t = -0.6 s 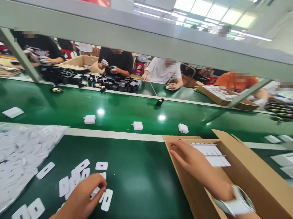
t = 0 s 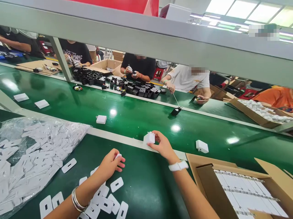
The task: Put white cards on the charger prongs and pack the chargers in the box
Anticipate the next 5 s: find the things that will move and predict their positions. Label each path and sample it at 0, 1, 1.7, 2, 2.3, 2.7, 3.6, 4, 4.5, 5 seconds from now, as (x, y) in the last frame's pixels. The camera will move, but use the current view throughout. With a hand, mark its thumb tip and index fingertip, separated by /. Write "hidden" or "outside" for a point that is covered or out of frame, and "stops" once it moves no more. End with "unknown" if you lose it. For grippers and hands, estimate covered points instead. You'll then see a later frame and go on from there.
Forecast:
white charger: (149, 139) (147, 180) outside outside outside outside hidden hidden hidden hidden
white charger: (202, 146) (202, 146) (202, 146) (202, 146) (202, 146) (202, 146) (152, 134) (138, 174) (137, 174) (145, 197)
white slotted card: hidden hidden hidden hidden hidden hidden (117, 173) (119, 167) hidden hidden
left hand: (120, 156)/(122, 158) (142, 189)/(144, 161) unknown
right hand: (148, 143)/(150, 134) (142, 187)/(146, 173) outside outside outside outside (147, 130)/(147, 128) (126, 172)/(128, 163) (122, 174)/(125, 163) (117, 207)/(127, 173)

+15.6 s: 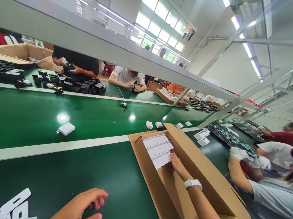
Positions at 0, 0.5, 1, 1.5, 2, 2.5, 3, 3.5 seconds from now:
white charger: (149, 125) (137, 120) (123, 114) (60, 168) (64, 168) (65, 175) (73, 192) (123, 172)
white slotted card: hidden hidden (26, 179) (31, 172) (31, 171) hidden hidden hidden

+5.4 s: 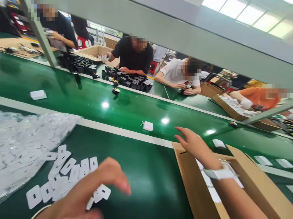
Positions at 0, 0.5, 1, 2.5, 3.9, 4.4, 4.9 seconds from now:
white charger: (148, 126) (141, 123) (123, 145) (125, 179) (125, 198) (123, 202) (122, 206)
white slotted card: hidden hidden (103, 152) hidden (130, 182) hidden hidden
right hand: (177, 136)/(176, 129) (139, 123)/(140, 121) (124, 151)/(127, 136) (123, 195)/(127, 162) outside/(135, 181) unknown

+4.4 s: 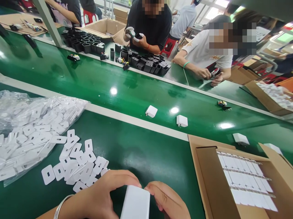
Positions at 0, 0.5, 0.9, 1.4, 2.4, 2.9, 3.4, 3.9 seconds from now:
white charger: (136, 204) (134, 209) (146, 182) (148, 186) (146, 185) (138, 179) (142, 177) (147, 188)
white slotted card: hidden hidden hidden (140, 176) (133, 171) (132, 174) hidden hidden
left hand: outside/(142, 189) outside/(152, 198) (145, 202)/(150, 176) (143, 184)/(144, 178) (137, 170)/(135, 166) (137, 170)/(136, 171) (144, 197)/(141, 184) (140, 203)/(144, 177)

